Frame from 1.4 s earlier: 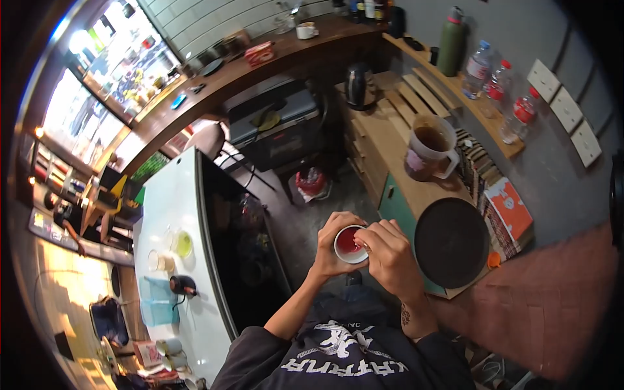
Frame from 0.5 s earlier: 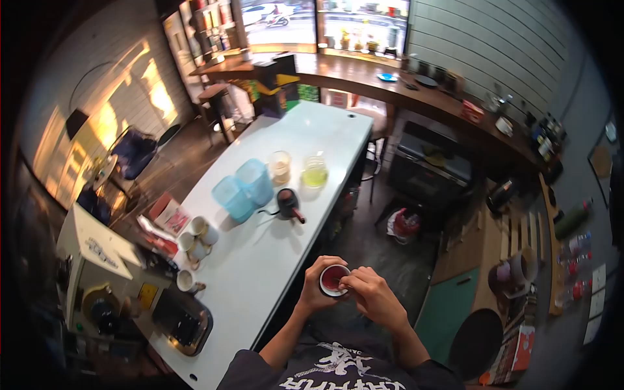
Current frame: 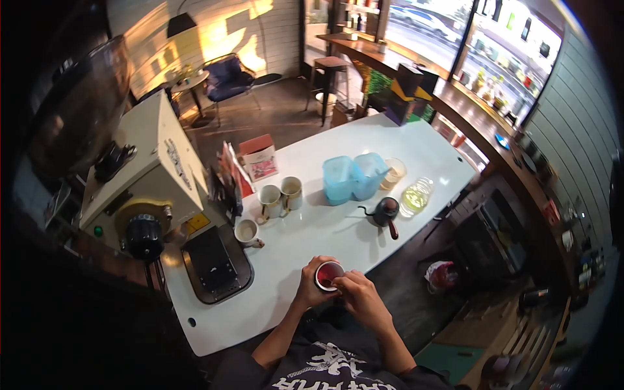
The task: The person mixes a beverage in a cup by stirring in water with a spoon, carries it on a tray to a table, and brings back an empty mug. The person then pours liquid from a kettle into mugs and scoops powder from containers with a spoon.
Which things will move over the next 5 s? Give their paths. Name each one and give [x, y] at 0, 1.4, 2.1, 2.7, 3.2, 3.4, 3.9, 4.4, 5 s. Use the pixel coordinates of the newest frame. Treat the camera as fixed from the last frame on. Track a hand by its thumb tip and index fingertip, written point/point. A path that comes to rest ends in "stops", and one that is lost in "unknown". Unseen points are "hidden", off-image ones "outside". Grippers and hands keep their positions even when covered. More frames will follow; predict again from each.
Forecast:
small grey-green cup with white inside: [329, 276] [330, 239] [324, 237] [324, 238] [324, 237] [322, 237] [324, 238] [320, 233] [323, 216]
metal spoon: [332, 282] hidden hidden hidden hidden hidden hidden [331, 221] [345, 202]
left hand: [344, 289]/[335, 264] [347, 240]/[333, 222] [344, 236]/[327, 219] [343, 237]/[327, 219] [343, 236]/[327, 219] [342, 237]/[326, 220] [344, 235]/[327, 220] [337, 232]/[323, 214] [341, 211]/[326, 196]
right hand: [342, 296]/[335, 284] [344, 234]/[337, 228] [336, 228]/[330, 222] [333, 228]/[327, 224] [337, 228]/[329, 223] [341, 234]/[332, 229] [339, 232]/[331, 227] [340, 224]/[333, 222] [358, 205]/[353, 199]

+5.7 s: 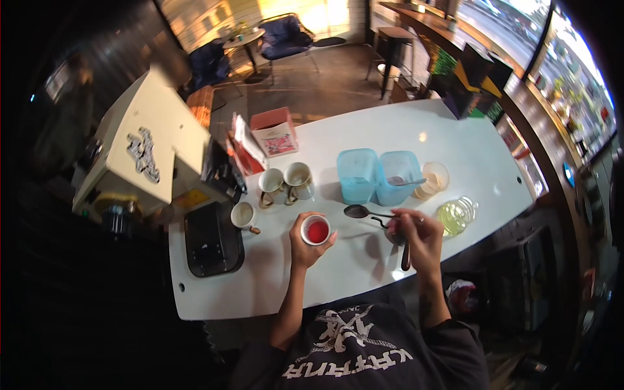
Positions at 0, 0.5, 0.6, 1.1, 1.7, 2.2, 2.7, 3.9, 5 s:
metal spoon: [375, 214] [472, 228] [473, 230] [469, 221] [464, 218] hidden hidden hidden hidden
round black serving tray: hidden hidden hidden hidden hidden hidden outside outside [263, 386]
left hand: [336, 233]/[321, 218] [340, 237]/[326, 221] [342, 238]/[329, 221] [344, 239]/[330, 221] [340, 247]/[308, 218] [310, 284]/[292, 262] outside outside [242, 384]/[249, 366]
right hand: [403, 215]/[393, 213] [484, 239]/[479, 235] [483, 241]/[479, 237] [480, 227]/[475, 225] [466, 217]/[467, 215] [415, 238]/[416, 237] [254, 388]/[259, 389] outside [330, 266]/[345, 239]

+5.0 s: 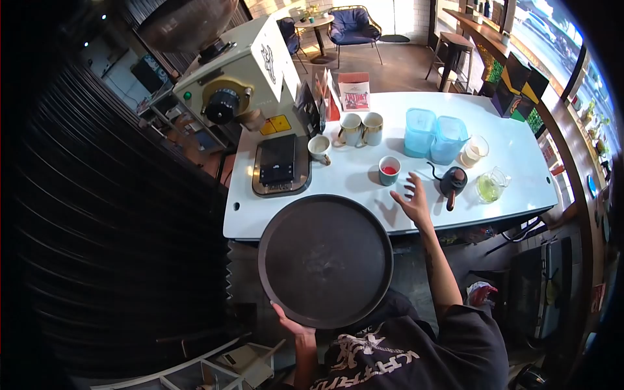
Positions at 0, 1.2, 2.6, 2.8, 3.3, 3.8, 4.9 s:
small grey-green cup with white inside: [389, 171] [239, 227] [185, 179] [190, 165] [219, 121] [257, 79] [371, 33]
round black serving tray: [326, 261] [209, 234] [151, 152] [161, 135] [196, 96] [243, 52] [364, 10]
left hand: [273, 304]/[286, 286] [234, 298]/[233, 279] [161, 182]/[170, 180] [169, 162]/[178, 161] [204, 115]/[209, 119] [242, 74]/[248, 77] [365, 22]/[368, 28]
right hand: [390, 193]/[405, 176] [241, 242]/[236, 220] [199, 164]/[204, 162] [205, 155]/[211, 153] [229, 116]/[234, 115] [269, 76]/[273, 75] [376, 36]/[380, 38]

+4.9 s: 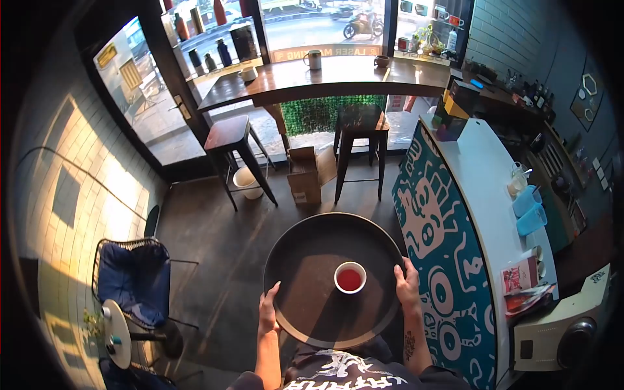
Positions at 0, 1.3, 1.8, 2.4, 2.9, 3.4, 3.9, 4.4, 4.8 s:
small grey-green cup with white inside: [350, 278] [298, 88] [301, 87] [303, 84] [305, 83] [308, 80] [310, 57] [321, 59] [321, 61]
round black serving tray: [333, 280] [285, 94] [289, 93] [295, 88] [300, 87] [299, 85] [299, 82] [300, 84] [300, 87]
tall cream mug with brown rim: [314, 60] [314, 60] [314, 60] [334, 56] [355, 61] stops
left hand: [274, 285]/[278, 281] [253, 102]/[256, 108] [257, 102]/[260, 106] [264, 95]/[268, 97] [270, 92]/[275, 95] stops
right hand: [397, 264]/[394, 258] [319, 81]/[320, 79] [317, 65]/[324, 58] [329, 59]/[333, 54] [349, 64]/[357, 59] [305, 66]/[305, 53] [304, 59]/[308, 55] [315, 60]/[324, 55] [328, 62]/[343, 57]

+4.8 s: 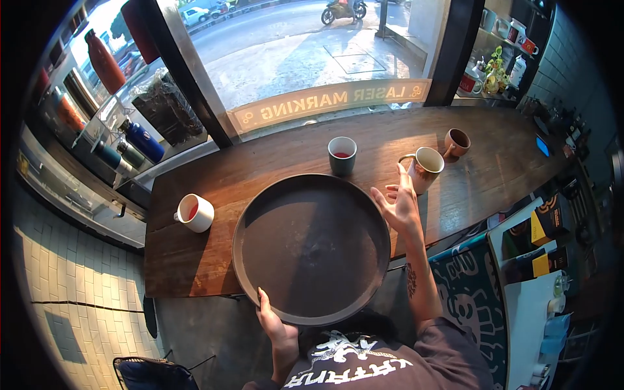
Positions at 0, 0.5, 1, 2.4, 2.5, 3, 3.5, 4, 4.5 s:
round black serving tray: [311, 250] [313, 249] [330, 257] [230, 387] [232, 386] [248, 367] [263, 355] [259, 351] [270, 363]
tall cream mug with brown rim: [424, 169] [419, 166] [419, 181] [210, 374] [202, 360] [229, 297] [248, 272] [242, 267] [217, 323]
left hand: [258, 290]/[267, 280] [257, 290]/[269, 279] [284, 304]/[294, 292] outside outside outside [254, 380]/[264, 380] [254, 378]/[263, 377] outside/[286, 383]
right hand: [370, 188]/[398, 161] [382, 182]/[398, 165] [422, 196]/[419, 195] [217, 374]/[223, 374] [208, 361]/[216, 363] [232, 297]/[235, 302] [244, 273]/[251, 269] [243, 274]/[244, 273] [221, 323]/[228, 327]

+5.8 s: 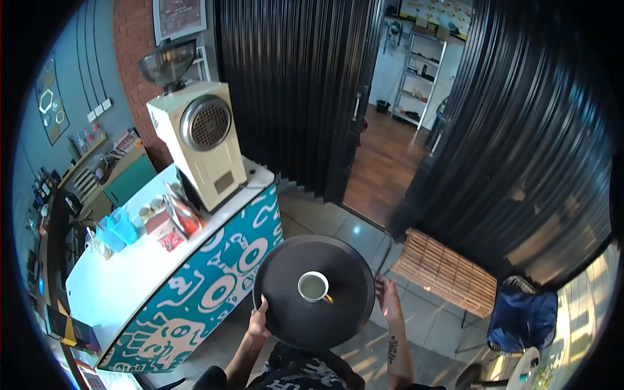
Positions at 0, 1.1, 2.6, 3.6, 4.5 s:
round black serving tray: [314, 292] [333, 139] [204, 107] [137, 152] [123, 167]
tall cream mug with brown rim: [313, 287] [331, 138] [202, 106] [136, 151] [123, 167]
left hand: [262, 297]/[272, 296] [305, 154]/[308, 159] [200, 111]/[196, 117] [129, 156]/[128, 162] [116, 179]/[118, 181]
right hand: [395, 277]/[374, 276] [355, 114]/[348, 118] [207, 100]/[202, 100] [142, 142]/[140, 144] [129, 154]/[127, 154]

